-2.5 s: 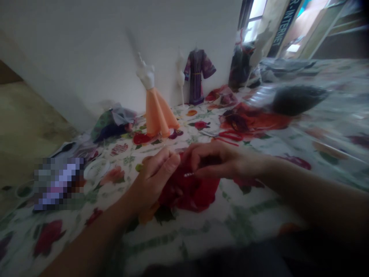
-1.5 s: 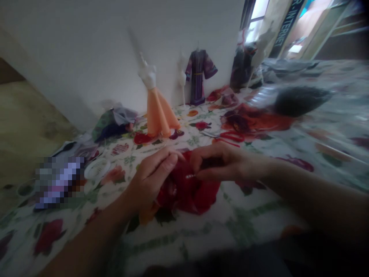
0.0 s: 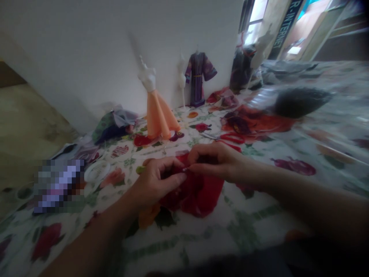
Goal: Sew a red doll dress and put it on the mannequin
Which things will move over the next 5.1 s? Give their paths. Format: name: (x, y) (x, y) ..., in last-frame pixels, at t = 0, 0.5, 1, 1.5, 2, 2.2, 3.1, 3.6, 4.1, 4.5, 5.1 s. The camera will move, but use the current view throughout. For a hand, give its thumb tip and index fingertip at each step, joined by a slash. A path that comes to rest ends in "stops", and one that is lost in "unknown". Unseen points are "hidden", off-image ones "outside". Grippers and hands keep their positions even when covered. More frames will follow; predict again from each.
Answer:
left hand: (189, 175)/(187, 174) (184, 173)/(185, 173) (187, 169)/(185, 176) (180, 168)/(178, 176) (181, 172)/(182, 173) (184, 172)/(184, 174) (185, 168)/(185, 175) (183, 174)/(182, 180) (181, 172)/(180, 174) (186, 175)/(183, 175) (185, 173)/(182, 176)
right hand: (189, 171)/(193, 172) (189, 171)/(193, 172) (190, 173)/(193, 172) (193, 171)/(197, 168) (193, 174)/(196, 171) (192, 173)/(195, 170) (193, 168)/(194, 168) (201, 179)/(183, 171) (194, 175)/(183, 167) stops

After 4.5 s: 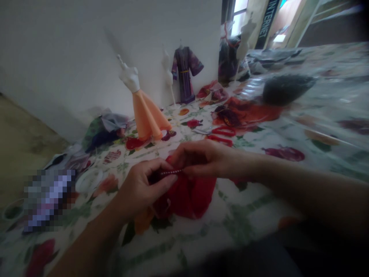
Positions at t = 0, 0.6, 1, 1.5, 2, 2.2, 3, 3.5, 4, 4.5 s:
left hand: (176, 175)/(175, 176) (176, 173)/(173, 176) (177, 173)/(175, 173) (174, 166)/(174, 178) (172, 166)/(173, 176) (174, 167)/(175, 174) (173, 168)/(173, 173) (168, 174)/(170, 160) (173, 172)/(168, 167) (169, 170)/(169, 173)
right hand: (184, 176)/(173, 168) (188, 175)/(171, 169) (181, 167)/(171, 165) (185, 170)/(172, 166) (186, 173)/(171, 164) (187, 173)/(172, 164) (183, 171)/(173, 165) (182, 174)/(170, 168) (183, 176)/(170, 167) (185, 175)/(168, 163)

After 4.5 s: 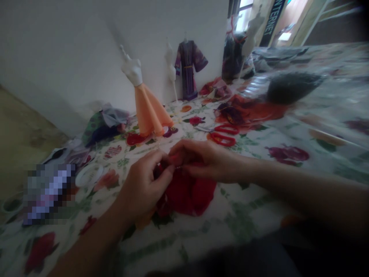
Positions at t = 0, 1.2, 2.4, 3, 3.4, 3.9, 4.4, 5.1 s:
string of small silver beads: (178, 167) (177, 168) (173, 170) (171, 170) (177, 168) (177, 167) (177, 167) (170, 170)
left hand: (172, 167)/(171, 169) (174, 168)/(174, 173) (176, 175)/(176, 174) (177, 173)/(177, 173) (178, 170)/(178, 173) (176, 169)/(178, 170) stops

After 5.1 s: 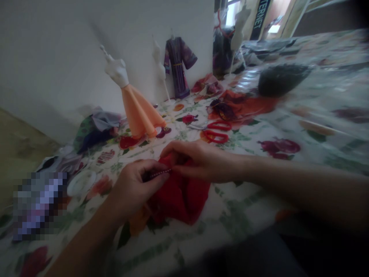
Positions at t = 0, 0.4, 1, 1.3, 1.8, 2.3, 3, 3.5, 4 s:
string of small silver beads: (162, 172) (166, 172) (172, 171) (181, 184) (175, 184) (175, 188) (178, 188) (172, 177) (166, 174)
left hand: (169, 174)/(170, 171) (170, 170)/(171, 172) (167, 172)/(169, 172) (175, 184)/(176, 184) (167, 185)/(171, 184) (165, 185)/(165, 187) (169, 186)/(175, 188) (167, 179)/(168, 179) (169, 174)/(167, 175)
right hand: (179, 171)/(163, 163) (180, 171)/(164, 163) (184, 169)/(164, 159) (185, 177)/(160, 167) (180, 180)/(175, 177) (182, 176)/(164, 164) (183, 188)/(175, 184) (179, 182)/(182, 179) (176, 179)/(177, 176)

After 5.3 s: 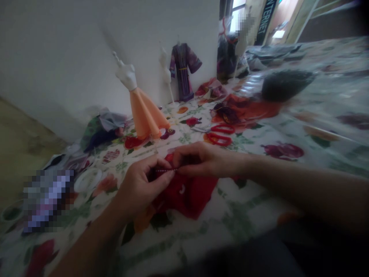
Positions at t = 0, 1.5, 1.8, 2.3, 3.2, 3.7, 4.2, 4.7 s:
red fabric doll dress: (187, 189) (187, 189) (188, 189) (185, 188) (183, 189) stops
string of small silver beads: (170, 171) (173, 169) (172, 171) (177, 169) (175, 170) (176, 174) (173, 176) (175, 175)
left hand: (174, 171)/(171, 172) (172, 167)/(169, 173) (174, 167)/(171, 171) (175, 170)/(171, 176) (171, 169)/(169, 174) (175, 174)/(173, 178) (163, 164)/(170, 179) (171, 178)/(169, 187)
right hand: (180, 175)/(182, 174) (176, 171)/(178, 174) (174, 169)/(179, 173) (177, 168)/(184, 176) (180, 176)/(184, 175) (179, 175)/(187, 174) (181, 173)/(190, 174) (181, 174)/(191, 174)

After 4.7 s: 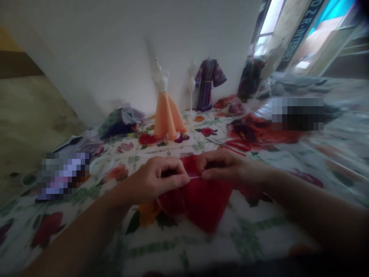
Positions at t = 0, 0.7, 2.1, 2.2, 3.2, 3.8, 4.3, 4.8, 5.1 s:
left hand: (191, 179)/(185, 187) (192, 175)/(189, 182) (190, 177)/(185, 182) (188, 176)/(183, 179) (191, 177)/(186, 182) (193, 178)/(189, 184) (191, 182)/(188, 184) (188, 187)/(191, 187) (191, 191)/(195, 187)
right hand: (202, 177)/(209, 180) (201, 175)/(206, 178) (200, 171)/(201, 179) (201, 177)/(202, 179) (205, 176)/(204, 184) (198, 184)/(204, 186) (206, 172)/(210, 176) (205, 167)/(209, 172) (207, 166)/(209, 171)

